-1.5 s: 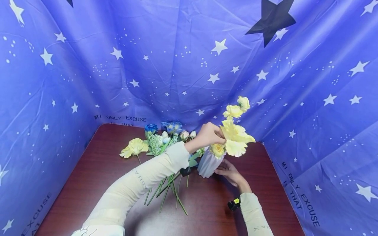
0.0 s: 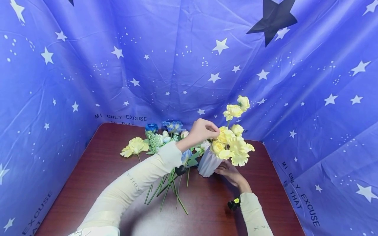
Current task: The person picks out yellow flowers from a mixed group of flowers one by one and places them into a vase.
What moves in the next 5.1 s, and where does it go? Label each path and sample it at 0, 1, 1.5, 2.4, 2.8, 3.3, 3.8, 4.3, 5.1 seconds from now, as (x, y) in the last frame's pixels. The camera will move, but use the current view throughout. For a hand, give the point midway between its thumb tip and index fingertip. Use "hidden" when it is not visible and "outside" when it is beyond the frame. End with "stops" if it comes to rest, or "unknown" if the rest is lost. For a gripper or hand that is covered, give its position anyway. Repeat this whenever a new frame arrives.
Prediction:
yellow poppy flower: (135, 147) (135, 147) (135, 147) (135, 147) (135, 147) (138, 146) (138, 145) (139, 142) (150, 123)
left hand: (225, 134) (182, 131) (155, 141) (143, 158) (143, 160) (144, 161) (146, 161) (144, 159) (150, 140)

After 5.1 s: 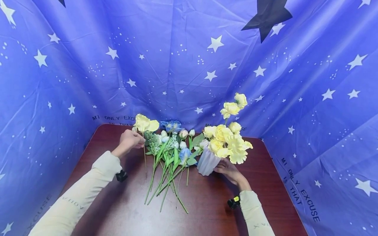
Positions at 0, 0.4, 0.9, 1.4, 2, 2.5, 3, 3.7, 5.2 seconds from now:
yellow poppy flower: (145, 124) (157, 121) (177, 116) (197, 109) (199, 102) (205, 104) (212, 113) (213, 125) (218, 133)
left hand: (148, 141) (159, 137) (180, 132) (199, 125) (207, 118) (214, 121) (218, 128) (216, 140) (216, 143)

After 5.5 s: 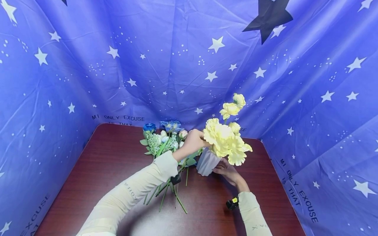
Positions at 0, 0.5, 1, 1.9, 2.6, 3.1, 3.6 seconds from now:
left hand: (215, 146) (215, 145) (215, 147) (214, 148) (211, 147) (207, 145) (196, 141)
right hand: (220, 167) (220, 167) (220, 167) (220, 167) (220, 167) (220, 166) (232, 160)

